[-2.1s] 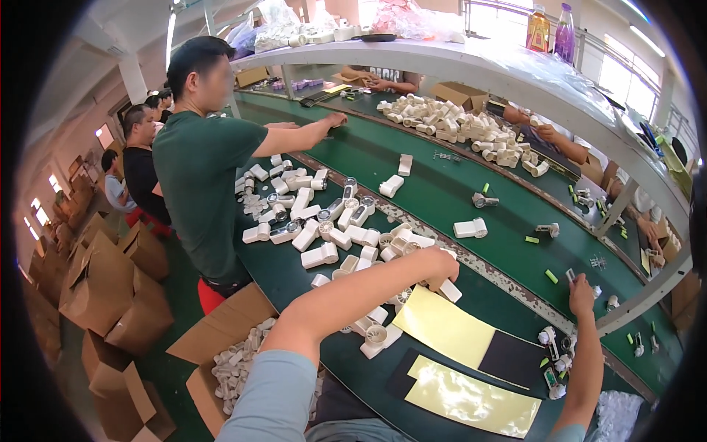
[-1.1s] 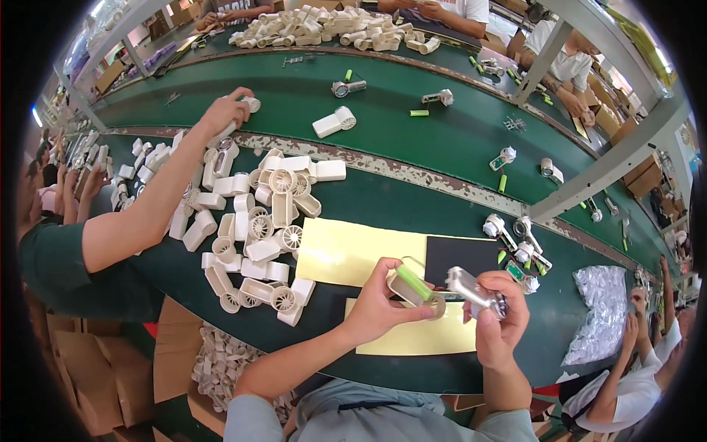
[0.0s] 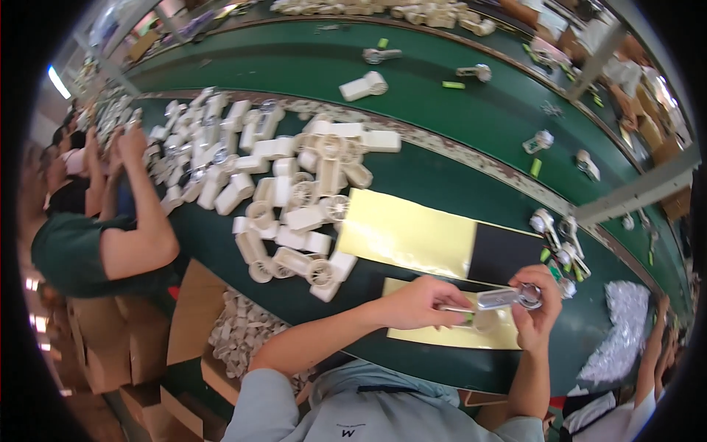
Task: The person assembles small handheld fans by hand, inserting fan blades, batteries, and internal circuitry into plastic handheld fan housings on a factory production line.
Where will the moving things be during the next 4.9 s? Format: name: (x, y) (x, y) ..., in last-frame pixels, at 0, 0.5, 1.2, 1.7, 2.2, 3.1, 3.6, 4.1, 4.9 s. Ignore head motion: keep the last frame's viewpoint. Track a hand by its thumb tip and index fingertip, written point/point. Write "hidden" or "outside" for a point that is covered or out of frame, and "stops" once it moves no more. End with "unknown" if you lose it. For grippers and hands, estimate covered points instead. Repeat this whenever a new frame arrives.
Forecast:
white plastic fan housing: (467, 315) (465, 263) (466, 269) (465, 277) (469, 279) (453, 286) (470, 288) (461, 298) (461, 287)
chrome fan circuit assembly with green battery: (508, 297) (463, 234) (461, 240) (466, 248) (467, 248) (469, 250) (471, 252) (472, 273) (466, 278)
small black foam pad: hidden hidden (445, 322) (461, 326) (448, 326) (451, 288) (459, 290) hidden hidden
left hand: (464, 317)/(471, 308) (457, 269)/(469, 248) (454, 277)/(468, 260) (453, 285)/(468, 268) (456, 284)/(470, 267) (446, 292)/(470, 274) (454, 290)/(472, 274) (449, 295)/(465, 282) (464, 292)/(464, 279)
right hand: (516, 305)/(524, 276) (455, 321)/(461, 310) (454, 330)/(461, 323) (472, 326)/(475, 319) (458, 338)/(455, 315) (472, 299)/(467, 285) (510, 280)/(507, 270) (474, 297)/(462, 265) (484, 286)/(487, 265)

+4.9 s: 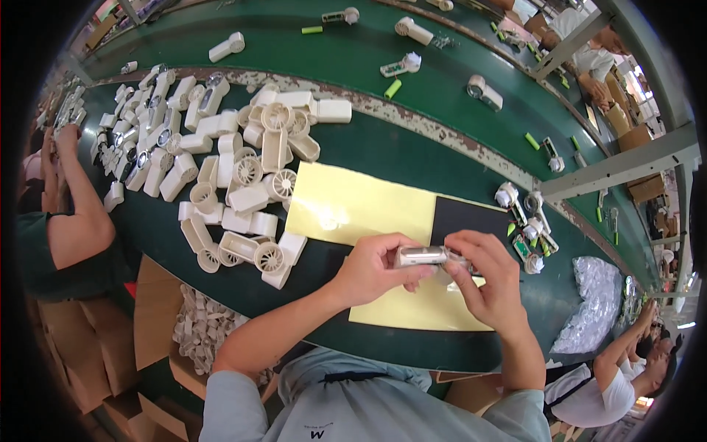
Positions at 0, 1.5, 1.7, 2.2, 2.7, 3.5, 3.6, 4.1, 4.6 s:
white plastic fan housing: (425, 266) (427, 273) (428, 280) (424, 279) (430, 296) (423, 289) (421, 291) (429, 296) (427, 273)
chrome fan circuit assembly with green battery: (431, 256) (435, 288) (425, 295) (438, 257) (442, 281) (432, 274) (429, 277) (440, 284) (440, 257)
left hand: (429, 272)/(428, 257) (430, 290)/(434, 253) (432, 301)/(433, 264) (421, 251)/(413, 288) (432, 312)/(439, 275) (426, 304)/(431, 271) (422, 303)/(428, 271) (421, 304)/(432, 272) (424, 289)/(428, 252)
right hand: (451, 264)/(454, 242) (467, 246)/(450, 251) (474, 251)/(449, 261) (461, 280)/(454, 253) (474, 282)/(452, 272) (471, 277)/(454, 269) (468, 280)/(452, 270) (498, 299)/(452, 279) (484, 280)/(455, 254)

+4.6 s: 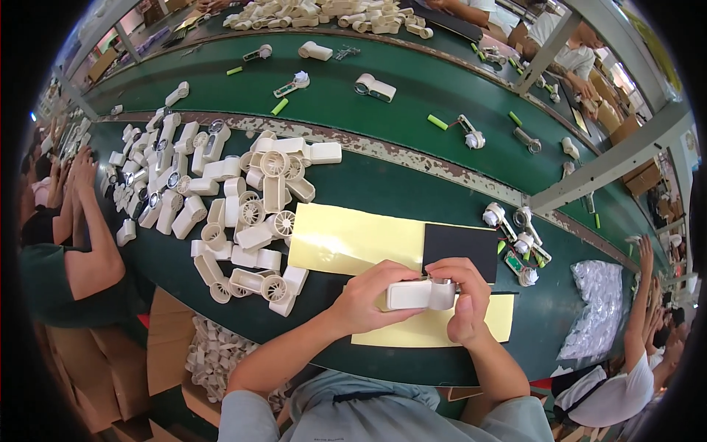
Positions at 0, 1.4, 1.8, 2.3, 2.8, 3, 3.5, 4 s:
white plastic fan housing: (420, 295) (425, 311) (426, 309) (426, 320) (427, 318) (430, 305) (449, 128) (428, 128)
chrome fan circuit assembly with green battery: (433, 280) hidden (430, 292) (429, 303) (430, 302) (432, 289) (434, 198) (430, 125)
chrome fan circuit assembly with green battery: (471, 133) (471, 133) (471, 133) (471, 133) (471, 133) (471, 133) (471, 133) (392, 102)
left hand: (418, 310)/(417, 275) (422, 319)/(417, 297) (424, 319)/(423, 290) (418, 330)/(411, 305) (419, 330)/(413, 308) (423, 318)/(414, 294) (416, 288)/(414, 267) (325, 160)/(333, 145)
right hand: (468, 296)/(441, 275) (457, 287)/(429, 286) (470, 285)/(443, 284) (458, 292)/(438, 294) (454, 292)/(437, 295) (466, 276)/(446, 278) (440, 121)/(446, 119) (390, 121)/(390, 110)

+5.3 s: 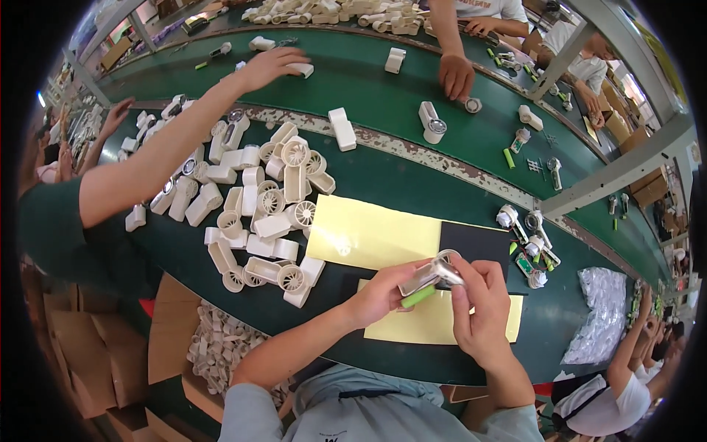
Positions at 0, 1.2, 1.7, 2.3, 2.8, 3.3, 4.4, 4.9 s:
white plastic fan housing: (418, 283) (434, 282) (436, 287) (425, 260) (421, 261) (423, 262) (411, 278) (412, 278)
chrome fan circuit assembly with green battery: (433, 273) (477, 270) (476, 278) (454, 266) (441, 278) (450, 277) hidden hidden
small black foam pad: hidden hidden hidden hidden (352, 335) (400, 316) (413, 281) (411, 280)
left hand: (414, 267)/(437, 258) (427, 289)/(438, 270) (431, 297)/(440, 272) (418, 273)/(427, 254) (418, 276)/(428, 253) (415, 274)/(424, 252) (400, 283)/(428, 265) (409, 284)/(430, 268)
right hand: (455, 288)/(454, 262) (480, 284)/(479, 259) (480, 293)/(476, 268) (424, 325)/(429, 306) (375, 336)/(373, 326) (410, 324)/(412, 310) (428, 286)/(430, 274) (426, 283)/(426, 274)

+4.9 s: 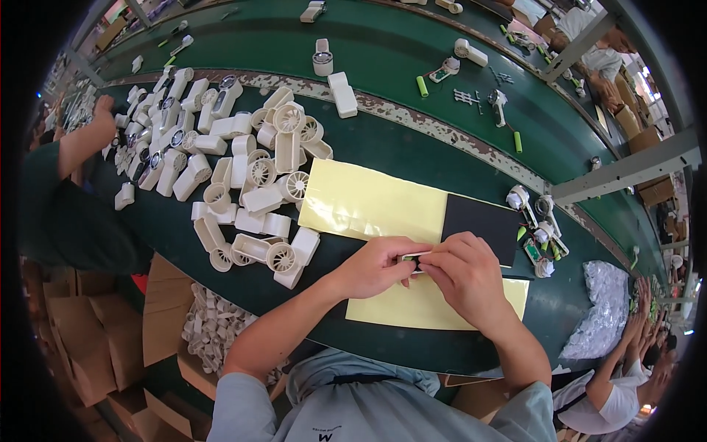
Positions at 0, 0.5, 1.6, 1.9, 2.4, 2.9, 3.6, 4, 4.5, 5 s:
white plastic fan housing: (416, 261) (441, 254) (428, 266) (428, 267) (424, 268) (422, 270) (436, 278) (435, 277) (439, 293) (440, 299)
chrome fan circuit assembly with green battery: hidden (451, 277) (433, 256) (436, 252) (433, 256) (432, 258) (448, 292) (449, 289) hidden hidden
small black foam pad: (415, 263) (432, 255) hidden hidden hidden hidden hidden hidden hidden hidden
left hand: (412, 266)/(436, 250) (424, 256)/(441, 242) (434, 280)/(438, 257) (434, 277)/(438, 259) (435, 280)/(438, 264) (435, 281)/(438, 264) (440, 298)/(440, 259) (441, 298)/(439, 261) (435, 274)/(436, 287) (437, 315)/(447, 279)
right hand: (431, 267)/(432, 258) (437, 296)/(474, 258) (454, 270)/(457, 251) (454, 268)/(458, 249) (452, 273)/(458, 253) (450, 275)/(454, 257) (479, 249)/(452, 257) (480, 247)/(450, 256) (463, 283)/(455, 272) (481, 280)/(461, 276)

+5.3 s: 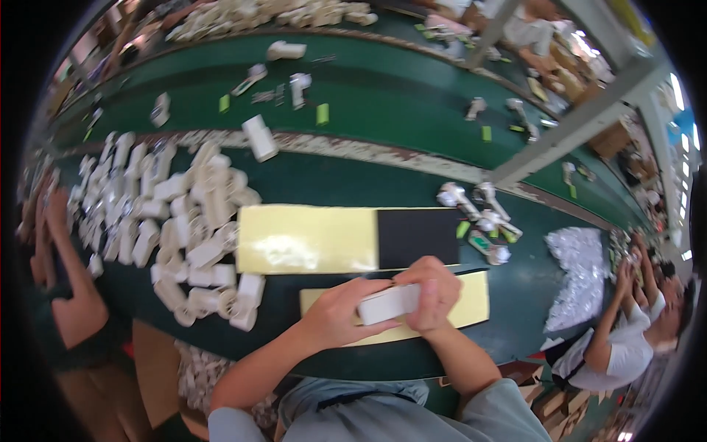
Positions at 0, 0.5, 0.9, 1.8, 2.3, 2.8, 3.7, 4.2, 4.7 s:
white plastic fan housing: (390, 304) (382, 316) (375, 298) (377, 289) (378, 300) (381, 301) (405, 148) (408, 105) (408, 105)
chrome fan circuit assembly with green battery: hidden hidden (358, 289) (403, 296) (401, 301) (402, 300) (411, 148) hidden hidden
white plastic fan housing: (260, 138) (260, 138) (260, 138) (260, 138) (260, 138) (260, 138) (260, 138) (260, 138) (235, 130)
chrome fan circuit assembly with green battery: (475, 108) (475, 108) (475, 108) (475, 108) (475, 108) (475, 108) (475, 108) (475, 108) (370, 83)
left hand: (392, 322)/(383, 285) (371, 323)/(346, 312) (357, 295)/(364, 298) (385, 306)/(383, 278) (384, 310)/(385, 280) (382, 315)/(387, 279) (349, 266)/(346, 244) (354, 265)/(344, 236) (263, 140)/(245, 120)
right hand: (426, 279)/(402, 280) (403, 281)/(388, 288) (377, 298)/(381, 285) (416, 262)/(399, 264) (413, 302)/(394, 258) (430, 300)/(398, 259) (433, 151)/(424, 146) (381, 139)/(383, 129) (359, 109)/(361, 103)

